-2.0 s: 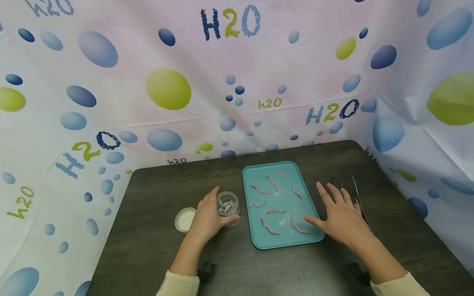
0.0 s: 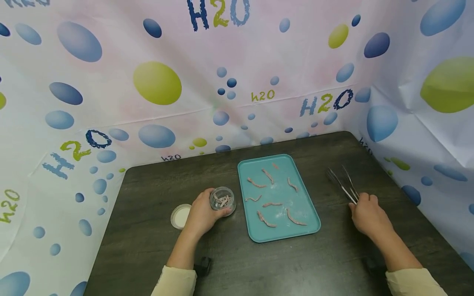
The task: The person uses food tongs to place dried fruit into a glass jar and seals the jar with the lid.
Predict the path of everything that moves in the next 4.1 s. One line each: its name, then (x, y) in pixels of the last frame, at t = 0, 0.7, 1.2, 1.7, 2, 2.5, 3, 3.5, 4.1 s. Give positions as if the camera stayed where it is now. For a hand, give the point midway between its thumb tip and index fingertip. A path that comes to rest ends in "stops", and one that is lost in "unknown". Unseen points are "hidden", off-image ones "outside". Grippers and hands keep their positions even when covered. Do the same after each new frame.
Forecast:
metal food tongs: (347, 188) (342, 188) (336, 189) (330, 189) (325, 191) (317, 195) stops
right hand: (359, 203) (353, 202) (348, 202) (341, 200) (335, 202) (327, 205) stops

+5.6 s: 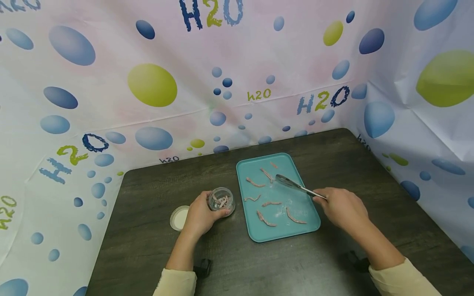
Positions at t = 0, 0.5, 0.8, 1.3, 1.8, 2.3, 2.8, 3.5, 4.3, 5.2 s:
metal food tongs: (301, 187) (284, 187) (271, 191) (252, 197) (249, 199) (252, 194) (260, 192) (281, 193) (298, 200) (300, 206)
short dried fruit strip: (273, 179) (254, 179) (242, 184) (224, 194) (222, 199) hidden hidden hidden hidden hidden
right hand: (314, 198) (297, 197) (285, 200) (268, 205) (261, 206) (264, 201) (273, 199) (293, 200) (311, 208) (313, 215)

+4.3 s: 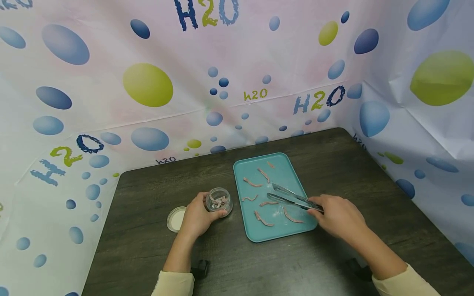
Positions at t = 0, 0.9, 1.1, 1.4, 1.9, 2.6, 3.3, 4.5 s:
metal food tongs: (295, 200) (297, 205) (296, 207) (296, 207) (296, 205) (292, 197) (272, 191) (245, 195)
straight dried fruit strip: (269, 203) (269, 203) (268, 203) (268, 202) (267, 200) (263, 193) (243, 188) (219, 193)
right hand: (308, 208) (310, 214) (310, 215) (311, 215) (310, 214) (307, 207) (288, 200) (258, 201)

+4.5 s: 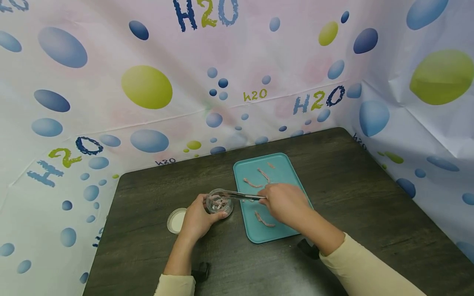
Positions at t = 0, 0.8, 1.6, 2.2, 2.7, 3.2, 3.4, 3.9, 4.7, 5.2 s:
metal food tongs: (245, 196) (249, 190) (255, 188) (270, 190) (278, 197) (286, 206) (287, 212) (292, 221) stops
right hand: (259, 202) (261, 197) (267, 195) (282, 198) (291, 205) (297, 214) (298, 219) (304, 229) (309, 232) (310, 231)

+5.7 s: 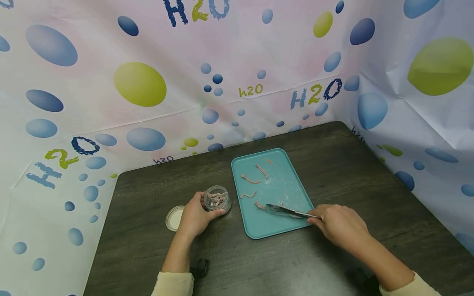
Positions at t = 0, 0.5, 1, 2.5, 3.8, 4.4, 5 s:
metal food tongs: (293, 212) (283, 201) (262, 195) (240, 194) (267, 182) (272, 189) (274, 192)
thick curved dried fruit strip: (263, 208) (254, 197) (234, 193) (216, 197) hidden hidden hidden
right hand: (308, 221) (300, 210) (281, 203) (254, 200) (280, 190) (285, 196) (286, 198)

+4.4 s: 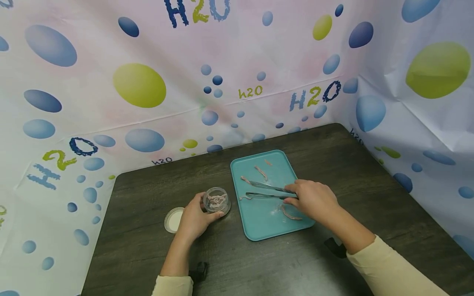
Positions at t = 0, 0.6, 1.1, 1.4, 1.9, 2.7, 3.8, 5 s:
metal food tongs: (272, 191) (274, 193) (274, 194) (274, 193) (272, 193) (266, 189) (240, 196) (245, 189)
thin wavy dried fruit strip: (247, 197) (247, 197) (247, 197) (247, 193) (248, 189) (239, 185) (213, 196) (216, 200)
right hand: (285, 197) (285, 199) (286, 197) (287, 198) (287, 198) (280, 194) (255, 201) (258, 194)

